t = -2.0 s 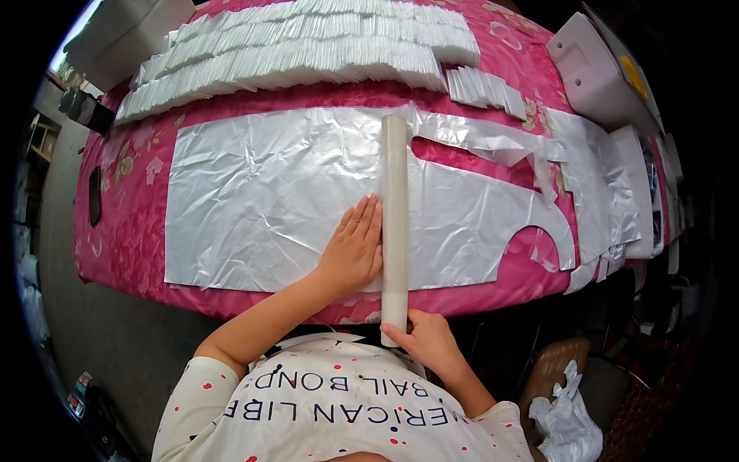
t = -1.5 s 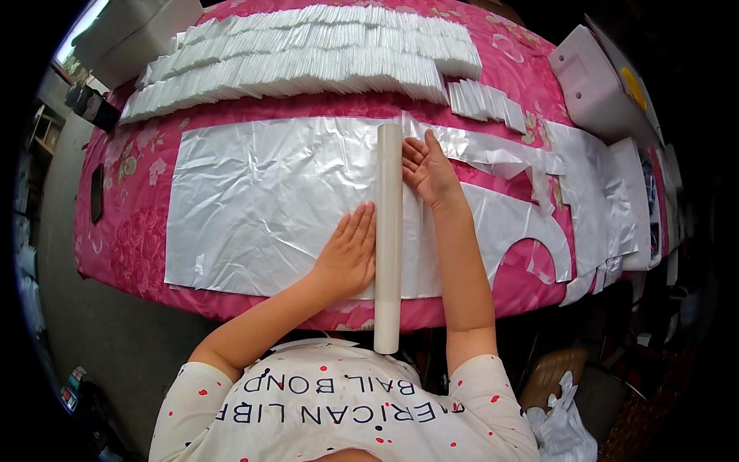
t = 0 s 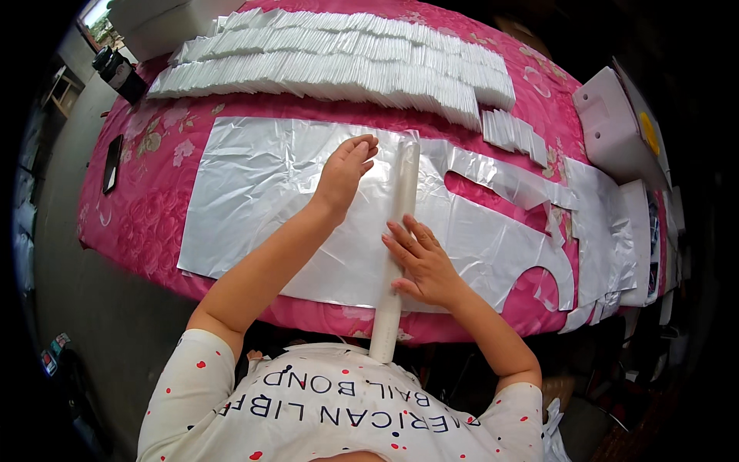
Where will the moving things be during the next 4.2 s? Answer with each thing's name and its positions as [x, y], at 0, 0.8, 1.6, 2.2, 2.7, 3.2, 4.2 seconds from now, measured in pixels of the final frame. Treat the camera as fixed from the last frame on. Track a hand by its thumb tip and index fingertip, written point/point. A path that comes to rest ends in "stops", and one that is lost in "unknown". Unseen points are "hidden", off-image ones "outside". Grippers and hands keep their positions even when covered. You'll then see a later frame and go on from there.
cream plastic pipe: [396, 246] [216, 210] [297, 219] [313, 287] [313, 292] [267, 334] [362, 252]
white plastic apron: [306, 208] [211, 196] [299, 196] [329, 266] [331, 272] [409, 230] [385, 225]
left hand: [362, 142]/[371, 138] [209, 286]/[179, 260] [269, 285]/[281, 278] [285, 343]/[285, 336] [284, 350]/[281, 337] [221, 362]/[230, 345] [349, 346]/[363, 294]
right hand: [387, 282]/[384, 235] [202, 232]/[191, 206] [261, 220]/[282, 200] [383, 189]/[384, 194] [386, 200]/[390, 208] [472, 173]/[470, 178] [422, 156]/[421, 161]

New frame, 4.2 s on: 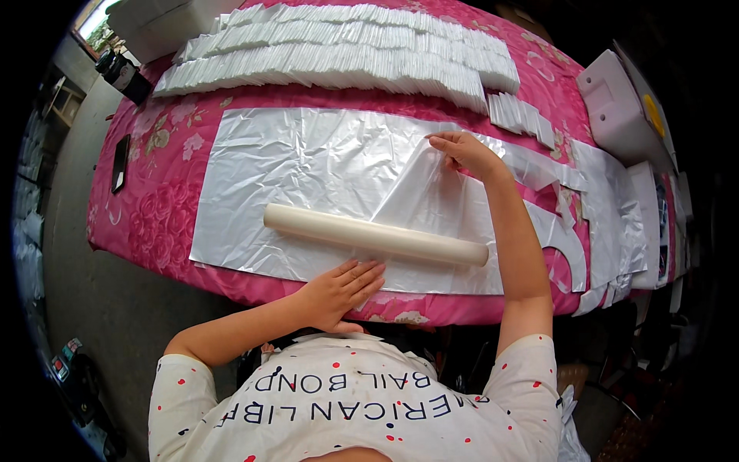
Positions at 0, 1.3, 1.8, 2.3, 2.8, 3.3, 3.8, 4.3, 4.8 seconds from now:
cream plastic pipe: [376, 236] [391, 226] [403, 161] stops
white plastic apron: [398, 208] [390, 242] [385, 233] [372, 291] [389, 281] [389, 206] [388, 211] [389, 229] [385, 245]
left hand: [365, 331]/[378, 278] [367, 316]/[393, 297] [353, 318]/[374, 300] [350, 333]/[369, 289] [361, 301]/[371, 235] [386, 273]/[384, 222] [374, 253]/[383, 214] [369, 268]/[387, 248] [370, 261]/[371, 228]
right hand: [432, 139]/[431, 145] [417, 236]/[417, 213] [415, 194]/[417, 168] [393, 273]/[376, 254] [397, 254]/[395, 246] [398, 226]/[399, 237] [399, 236]/[395, 206] [408, 244]/[395, 233] [402, 258]/[400, 253]

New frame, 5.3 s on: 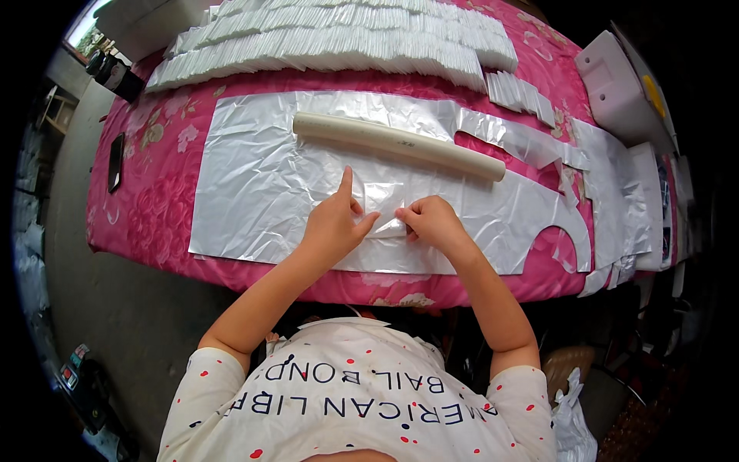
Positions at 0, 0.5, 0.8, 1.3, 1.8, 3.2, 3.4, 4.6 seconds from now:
cream plastic pipe: [401, 143] [401, 143] [401, 143] [401, 143] [401, 143] [406, 213] [414, 214] [424, 222]
white plastic apron: [385, 209] [393, 211] [393, 210] [422, 202] [452, 193] hidden hidden hidden
white plastic apron: [361, 177] [361, 177] [361, 177] [361, 177] [361, 177] [456, 195] [449, 198] [340, 173]
left hand: [372, 219]/[351, 176] [412, 260]/[391, 184] [409, 258]/[388, 183] [293, 307]/[300, 304] [318, 295]/[316, 265] [417, 245]/[405, 179] [421, 240]/[413, 175] [360, 208]/[373, 175]
right hand: [397, 211]/[406, 229] [398, 216]/[408, 230] [416, 238]/[428, 220] [298, 261]/[302, 215] [444, 199]/[448, 192] [517, 228]/[524, 207] [565, 232]/[572, 220] [412, 304]/[432, 309]

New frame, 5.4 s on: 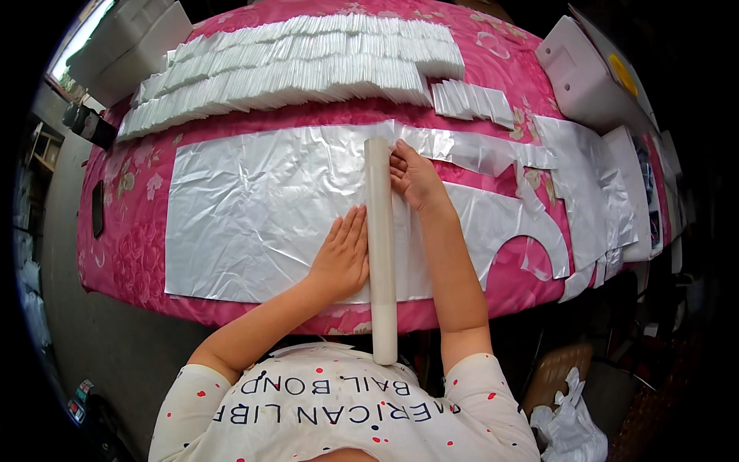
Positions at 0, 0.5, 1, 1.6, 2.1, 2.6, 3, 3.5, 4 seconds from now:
cream plastic pipe: [381, 249] [381, 249] [381, 249] [389, 254] [385, 250] [294, 243] [247, 239] [200, 236] [230, 200]
white plastic apron: [289, 211] [286, 216] [272, 211] [267, 221] [278, 219] [249, 231] [217, 226] [186, 222] [198, 182]
left hand: [367, 255]/[366, 216] [367, 257]/[368, 217] [375, 254]/[371, 216] [354, 225]/[348, 185] [350, 147]/[364, 156] [230, 204]/[238, 191] [196, 307]/[199, 290] [223, 322]/[197, 299] [206, 312]/[245, 280]
right hand: [401, 141]/[390, 150] [576, 129]/[572, 112] [206, 214]/[203, 194] [347, 258]/[342, 218] [395, 280]/[391, 244] [251, 340]/[231, 307] [247, 281]/[227, 251] [180, 244]/[176, 210] [182, 223]/[195, 200]

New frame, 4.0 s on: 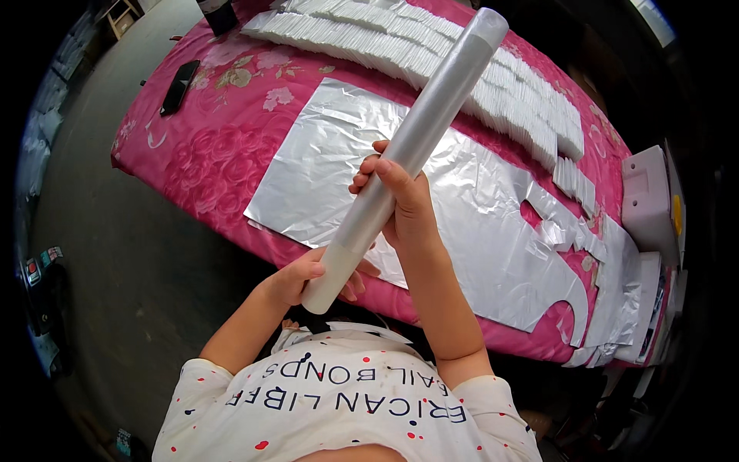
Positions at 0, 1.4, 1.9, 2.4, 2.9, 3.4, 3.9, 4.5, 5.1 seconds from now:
cream plastic pipe: [401, 164] [368, 270] [364, 315] [435, 243] [435, 243] [527, 230] [447, 232] [472, 178] [472, 178]
white plastic apron: [418, 136] [406, 246] [461, 234] [460, 219] [447, 223] [444, 231] [437, 248] [434, 252] [422, 287]
left hand: [324, 262]/[365, 244] [301, 320]/[321, 327] [295, 316]/[309, 302] [406, 298]/[432, 265] [408, 329]/[422, 280] [406, 325]/[432, 279] [399, 315]/[427, 296] [387, 321]/[406, 312] [397, 317]/[432, 245]
right hand: [376, 162]/[372, 144] [472, 199]/[470, 203] [529, 203]/[526, 205] [497, 189]/[496, 195] [500, 205]/[509, 186] [521, 256]/[536, 234] [470, 252]/[470, 224] [447, 279]/[432, 261] [443, 272]/[438, 259]

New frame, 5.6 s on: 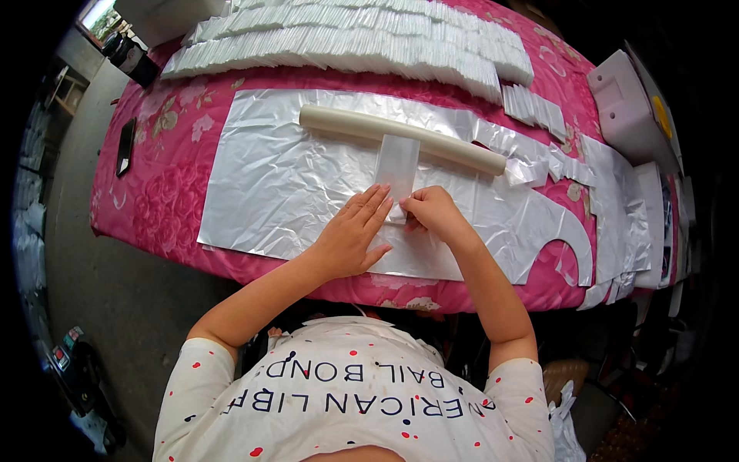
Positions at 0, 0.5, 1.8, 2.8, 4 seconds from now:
white plastic apron: [396, 179] [393, 183] [389, 203] [350, 289] [562, 129]
left hand: [386, 246]/[386, 195] [384, 233]/[388, 194] [378, 214]/[362, 174] [354, 306]/[363, 260] [394, 227]/[410, 210]
right hand: [400, 200]/[402, 214] [402, 210]/[403, 179] [401, 210]/[405, 221] [403, 268]/[403, 246] [566, 127]/[567, 123]

